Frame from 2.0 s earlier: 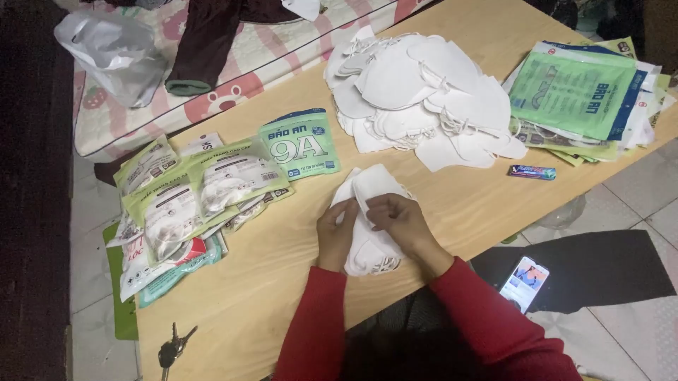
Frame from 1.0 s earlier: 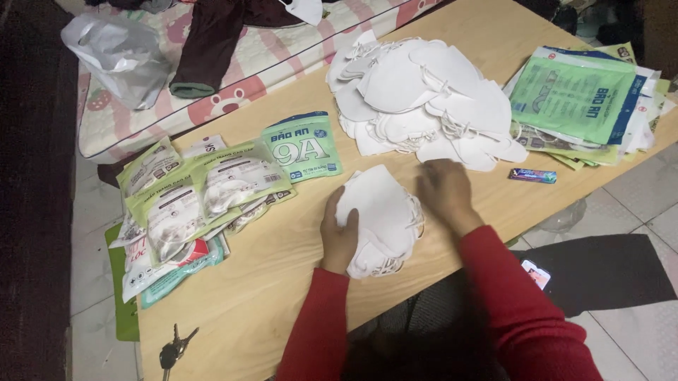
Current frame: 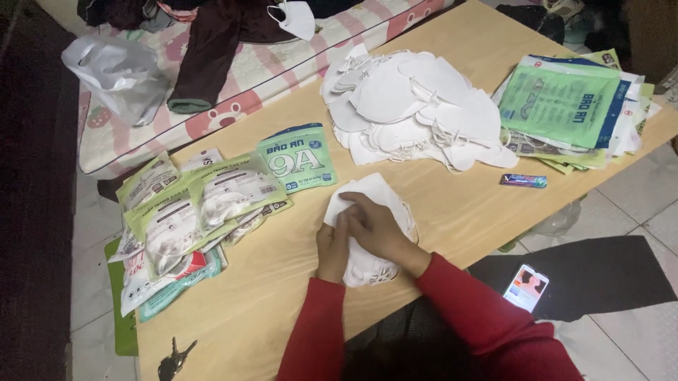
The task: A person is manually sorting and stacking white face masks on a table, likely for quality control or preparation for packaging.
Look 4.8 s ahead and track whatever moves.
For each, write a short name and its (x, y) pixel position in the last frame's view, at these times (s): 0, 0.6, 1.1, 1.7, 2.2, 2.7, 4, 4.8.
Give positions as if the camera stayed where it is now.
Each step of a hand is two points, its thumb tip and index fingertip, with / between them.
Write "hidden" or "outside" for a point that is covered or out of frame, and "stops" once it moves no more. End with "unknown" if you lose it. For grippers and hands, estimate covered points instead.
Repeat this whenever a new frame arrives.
white face mask: hidden (435, 86) (438, 107) (365, 216) (366, 216) (366, 216) hidden hidden
white face mask: hidden hidden hidden (388, 87) (388, 87) (390, 88) (371, 213) hidden
white face mask: hidden hidden hidden hidden hidden hidden (389, 84) (366, 212)
left hand: (343, 216)/(350, 208) (350, 213)/(346, 209) (348, 213)/(345, 210) (331, 193)/(346, 193) (349, 208)/(338, 212) (347, 202)/(333, 211) (346, 209)/(348, 207) (339, 214)/(342, 215)
right hand: (350, 220)/(341, 197) (444, 114)/(437, 109) (457, 115)/(474, 92) (389, 211)/(389, 218) (394, 135)/(384, 127) (416, 118)/(405, 107) (398, 114)/(390, 104) (381, 185)/(378, 165)

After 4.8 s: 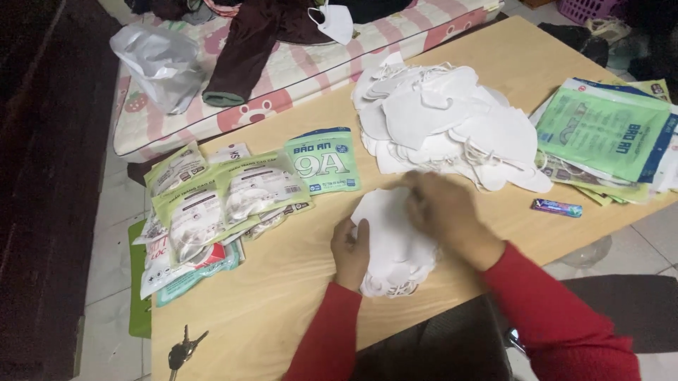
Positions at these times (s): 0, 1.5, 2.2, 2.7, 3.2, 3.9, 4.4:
stack of white face masks: (396, 246) (399, 251) (399, 243) (398, 244) (397, 248) (395, 245) (418, 214)
white face mask: hidden (403, 208) (398, 222) (398, 222) hidden hidden hidden
white face mask: hidden (435, 99) (437, 100) (424, 105) (386, 228) hidden hidden
left hand: (361, 223)/(363, 224) (359, 218)/(362, 205) (363, 224)/(360, 210) (364, 224)/(364, 212) (366, 217)/(364, 210) (379, 230)/(368, 208) (384, 207)/(357, 193)
right hand: (409, 199)/(408, 179) (417, 222)/(422, 216) (461, 128)/(457, 119) (452, 120)/(455, 120) (392, 212)/(390, 195) (411, 219)/(422, 197) (390, 277)/(387, 271)

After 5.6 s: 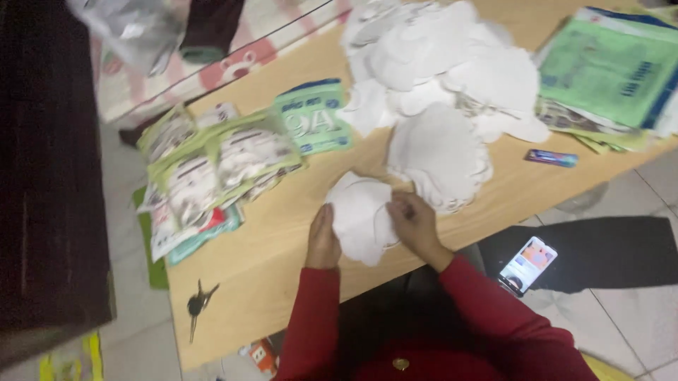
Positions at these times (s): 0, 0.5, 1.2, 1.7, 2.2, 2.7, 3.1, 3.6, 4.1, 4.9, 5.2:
small stack of white face masks: (362, 217) (362, 225) (361, 224) (367, 233) (357, 230) (364, 224) (367, 219) (370, 221) stops
white face mask: hidden hidden hidden (435, 151) (435, 151) (437, 156) (369, 215) (372, 221) (372, 221) hidden hidden
white face mask: hidden hidden hidden hidden hidden hidden (436, 156) (439, 155) (436, 152) (374, 221) (374, 221)
left hand: (325, 210)/(333, 201) (327, 210)/(342, 211) (327, 213)/(338, 207) (323, 215)/(340, 217) (337, 220)/(315, 199) (341, 214)/(345, 201) (349, 213)/(344, 197) (353, 213)/(357, 201) stops
right hand: (388, 204)/(392, 196) (382, 206)/(384, 203) (384, 215)/(386, 213) (390, 216)/(389, 216) (405, 194)/(406, 182) (442, 182)/(440, 169) (372, 230)/(369, 220) (438, 184)/(441, 176) (434, 191)/(437, 185) (452, 177)/(451, 166) (449, 174)/(451, 166)

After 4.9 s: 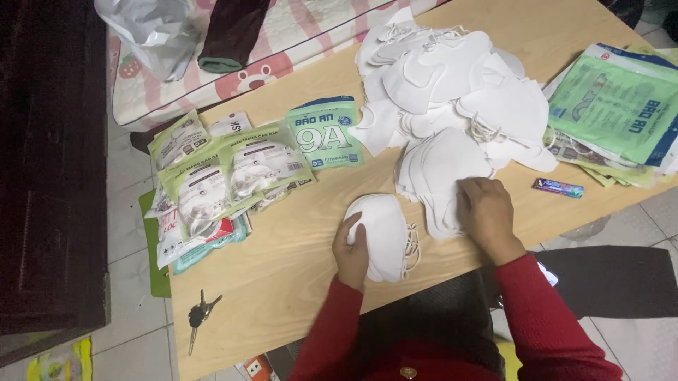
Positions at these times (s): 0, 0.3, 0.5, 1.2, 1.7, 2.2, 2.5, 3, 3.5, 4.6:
white face mask: (456, 169) (459, 164) (394, 224) (386, 234) hidden hidden hidden hidden hidden hidden
white face mask: hidden hidden (457, 170) (456, 166) (387, 230) (388, 237) (388, 237) hidden hidden hidden
white face mask: hidden hidden hidden hidden (451, 182) (447, 179) (439, 177) (386, 235) (386, 235) hidden
white face mask: hidden hidden hidden hidden hidden hidden hidden (449, 182) (451, 186) (394, 233)
left hand: (360, 226)/(360, 213) (362, 226)/(363, 215) (357, 224)/(363, 214) (364, 228)/(367, 218) (365, 226)/(364, 217) (363, 229)/(367, 218) (362, 225)/(368, 218) (361, 229)/(345, 207) (363, 231)/(368, 220) (372, 231)/(374, 219)
right hand: (461, 196)/(460, 186) (459, 195)/(461, 186) (408, 239)/(409, 230) (457, 190)/(455, 184) (382, 259)/(383, 254) (448, 204)/(447, 196) (426, 221)/(428, 210) (423, 219)/(432, 202) (446, 209)/(445, 199) (435, 210)/(433, 203)

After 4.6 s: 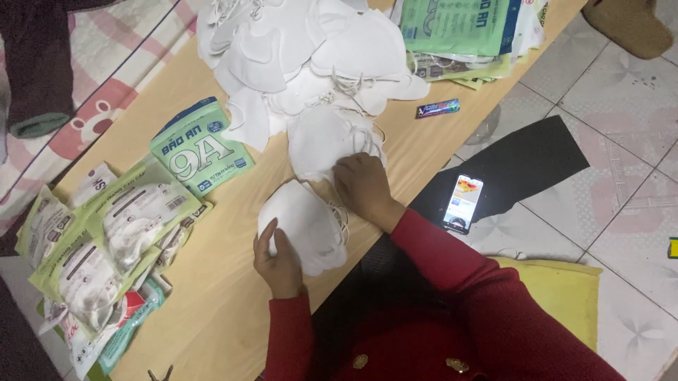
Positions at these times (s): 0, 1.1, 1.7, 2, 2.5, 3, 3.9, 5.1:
white face mask: (326, 141) (297, 226) hidden hidden hidden hidden hidden hidden
white face mask: hidden (332, 147) (292, 223) (293, 229) (293, 229) hidden hidden hidden
white face mask: hidden hidden (331, 154) (329, 150) (330, 153) (287, 226) (300, 221) hidden
white face mask: hidden hidden hidden hidden hidden hidden (334, 145) (296, 224)
left hand: (281, 233)/(277, 220) (273, 236)/(269, 224) (271, 236)/(269, 224) (271, 235)/(268, 223) (272, 237)/(267, 225) (267, 240)/(269, 227) (280, 234)/(276, 222) (272, 232)/(265, 221)
right hand: (339, 180)/(335, 174) (345, 179)/(344, 171) (306, 264)/(303, 256) (341, 190)/(336, 173) (344, 177)/(341, 168) (300, 257)/(294, 246) (345, 187)/(341, 175) (345, 186)/(344, 179)

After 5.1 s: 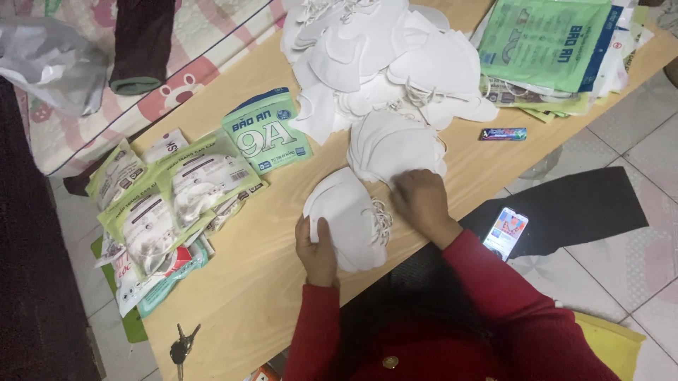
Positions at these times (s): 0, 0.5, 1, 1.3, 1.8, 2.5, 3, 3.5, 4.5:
white face mask: hidden (413, 154) (411, 154) (411, 158) (405, 164) (347, 219) (347, 219) hidden hidden
white face mask: hidden hidden hidden hidden hidden (406, 163) (406, 160) (350, 214) (349, 222)
left hand: (324, 219)/(319, 208) (322, 223)/(322, 210) (322, 223)/(323, 211) (322, 224)/(322, 212) (322, 224)/(322, 214) (321, 224)/(322, 214) (323, 224)/(323, 213) (310, 226)/(320, 210) (315, 222)/(318, 209)
right hand: (397, 192)/(397, 185) (399, 195)/(405, 172) (410, 182)/(409, 172) (410, 171)/(434, 138) (435, 146)/(437, 138) (421, 162)/(440, 144) (438, 148)/(440, 144) (386, 190)/(387, 184) (399, 160)/(408, 144)

